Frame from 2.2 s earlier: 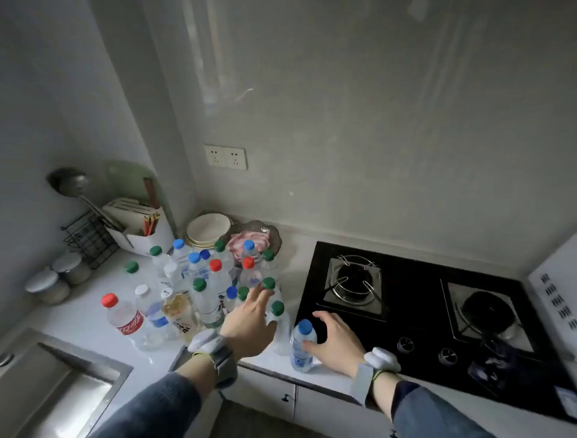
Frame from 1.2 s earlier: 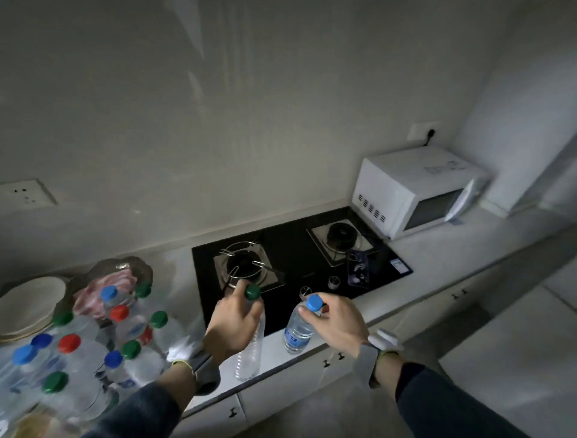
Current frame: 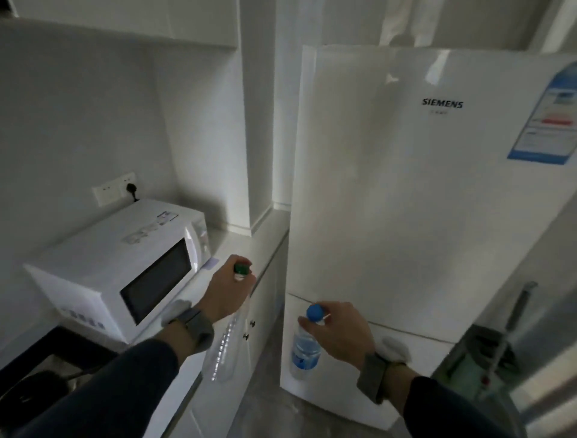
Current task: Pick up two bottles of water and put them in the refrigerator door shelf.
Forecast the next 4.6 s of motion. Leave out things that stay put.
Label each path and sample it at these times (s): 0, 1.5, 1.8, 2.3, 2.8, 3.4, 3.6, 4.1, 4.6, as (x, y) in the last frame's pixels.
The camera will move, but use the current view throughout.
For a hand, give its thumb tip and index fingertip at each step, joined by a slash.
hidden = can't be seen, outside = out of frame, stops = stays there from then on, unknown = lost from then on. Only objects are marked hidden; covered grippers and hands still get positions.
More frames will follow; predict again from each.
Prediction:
blue-capped water bottle with blue label: (307, 345) (344, 437) outside outside outside outside outside outside outside
tall clear unlabeled bottle with green cap: (227, 330) (244, 340) (265, 390) (346, 421) (388, 362) (425, 426) outside outside outside
white refrigerator door: (415, 194) (414, 247) (462, 297) (569, 347) outside outside outside outside outside
left hand: (249, 280)/(252, 268) (307, 306)/(304, 302) (353, 370)/(359, 359) (461, 412)/(467, 388) (428, 285)/(415, 285) (440, 391)/(426, 368) (455, 430)/(442, 405) outside/(459, 418) (429, 419)/(442, 389)
right hand: (300, 314)/(310, 311) (339, 384)/(357, 373) outside outside outside outside outside outside outside

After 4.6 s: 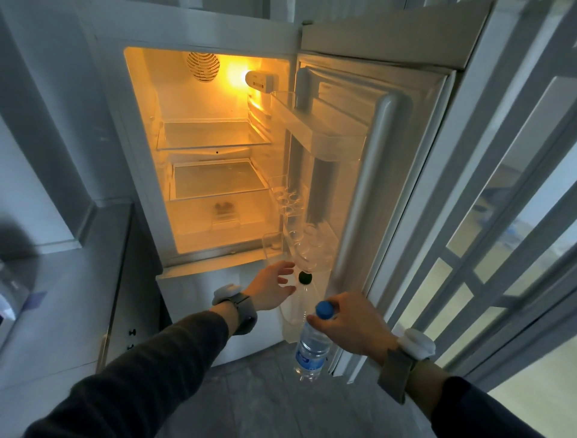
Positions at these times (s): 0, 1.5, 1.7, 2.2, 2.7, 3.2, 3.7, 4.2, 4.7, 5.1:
blue-capped water bottle with blue label: (315, 343) (286, 267) (293, 272) (298, 279) (301, 288) (303, 285) (295, 282) stops
white refrigerator door: (365, 194) (375, 197) (379, 199) (379, 199) (375, 197) (367, 198) (359, 195) (363, 187) stops
left hand: (293, 286)/(294, 266) (295, 280)/(291, 261) (302, 286)/(296, 267) (303, 286)/(298, 273) (309, 285)/(304, 279) (303, 291)/(299, 272) (287, 306)/(280, 275) (241, 340)/(245, 305) outside unknown
right hand: (305, 315)/(314, 313) (349, 325)/(378, 336) (350, 332)/(378, 336) (365, 325)/(380, 325) (365, 327)/(378, 323) (365, 330)/(375, 329) (346, 340)/(363, 352) (264, 358)/(274, 363) outside unknown

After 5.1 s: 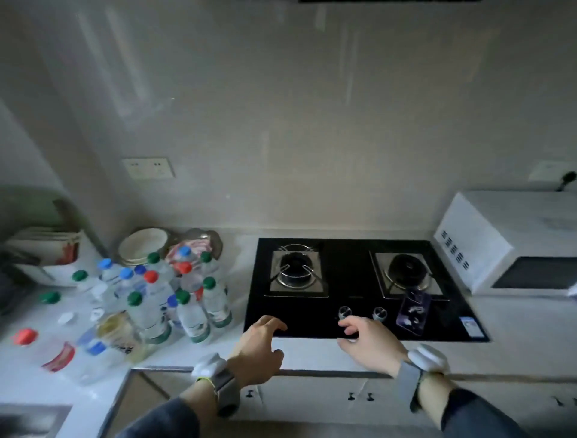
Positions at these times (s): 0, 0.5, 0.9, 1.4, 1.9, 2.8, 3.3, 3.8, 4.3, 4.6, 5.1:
green-capped water bottle with green and white label: (192, 318) (192, 318) (192, 318) (196, 318) (365, 312) outside outside hidden outside outside hidden
green-capped water bottle with green and white label: (216, 303) (216, 303) (215, 305) (245, 316) (421, 347) outside outside outside outside outside outside
left hand: (279, 350)/(288, 326) (171, 317)/(171, 286) (186, 312)/(185, 289) (200, 300)/(197, 285) (380, 296)/(383, 277) outside outside unknown
right hand: (339, 339)/(339, 324) (205, 299)/(207, 269) (213, 299)/(208, 293) (246, 297)/(245, 288) (432, 328)/(430, 315) outside unknown

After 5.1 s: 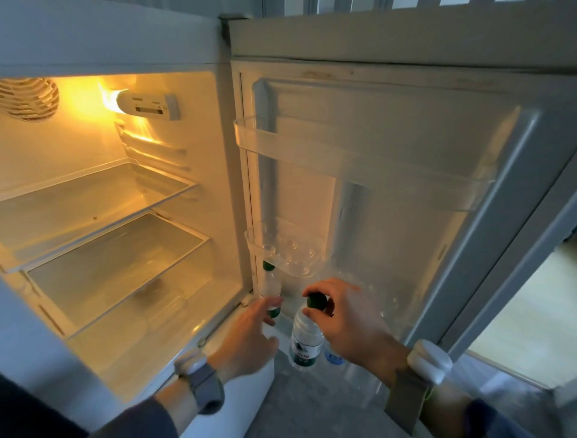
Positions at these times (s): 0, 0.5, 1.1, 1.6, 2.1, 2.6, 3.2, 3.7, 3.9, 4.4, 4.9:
green-capped water bottle with green and white label: (307, 332) (292, 318) (296, 305) (288, 306) stops
left hand: (275, 333)/(283, 297) (312, 330)/(299, 298) (310, 320)/(294, 299) (304, 314)/(285, 302) (302, 312)/(278, 295) (302, 315)/(274, 297) (296, 344)/(285, 333) outside outside unknown
right hand: (304, 307)/(302, 290) (320, 284)/(316, 265) (352, 294)/(347, 290) (348, 298)/(344, 293) (340, 297)/(339, 294) (339, 298)/(337, 293) (337, 322)/(327, 285) outside outside unknown

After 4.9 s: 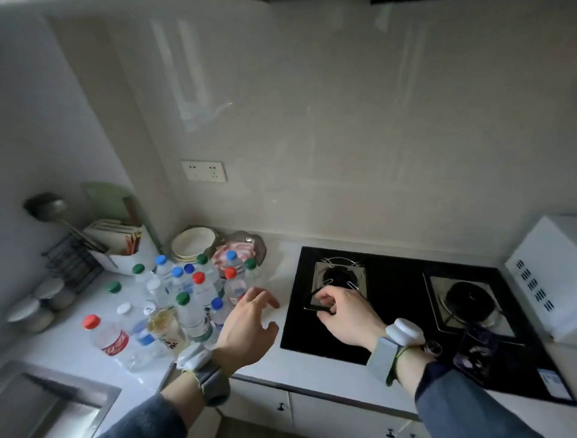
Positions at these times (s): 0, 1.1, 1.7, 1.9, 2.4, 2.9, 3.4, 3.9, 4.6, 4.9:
red-capped water bottle with red label: (235, 288) (228, 295) (234, 294) (277, 298) (511, 371) outside hidden hidden hidden hidden
green-capped water bottle with green and white label: (255, 277) (248, 283) (274, 300) (325, 319) outside outside hidden hidden hidden hidden
left hand: (270, 323)/(278, 306) (226, 288)/(233, 280) (242, 278)/(246, 261) (287, 282)/(292, 267) (530, 361)/(543, 344) outside unknown
right hand: (318, 310)/(315, 296) (249, 274)/(243, 255) (273, 281)/(279, 273) (326, 301)/(329, 292) outside outside unknown

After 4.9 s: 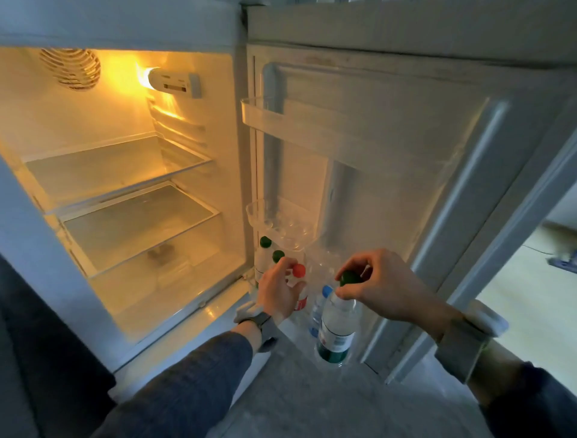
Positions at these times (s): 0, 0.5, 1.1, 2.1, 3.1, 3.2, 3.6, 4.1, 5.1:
green-capped water bottle with green and white label: (339, 321) (333, 317) (318, 281) (350, 235) (390, 239) (390, 240) (385, 255) (385, 255) hidden
left hand: (305, 283)/(298, 265) (307, 282)/(295, 264) (298, 285)/(303, 248) (365, 256)/(349, 225) (405, 263)/(383, 236) (402, 266)/(381, 238) (368, 253)/(358, 221) outside/(209, 417) unknown
right hand: (335, 292)/(336, 280) (329, 288)/(330, 276) (315, 235)/(318, 220) (421, 151)/(408, 144) (428, 153)/(415, 156) (427, 153)/(414, 155) (425, 150)/(414, 140) (254, 404)/(229, 393) unknown

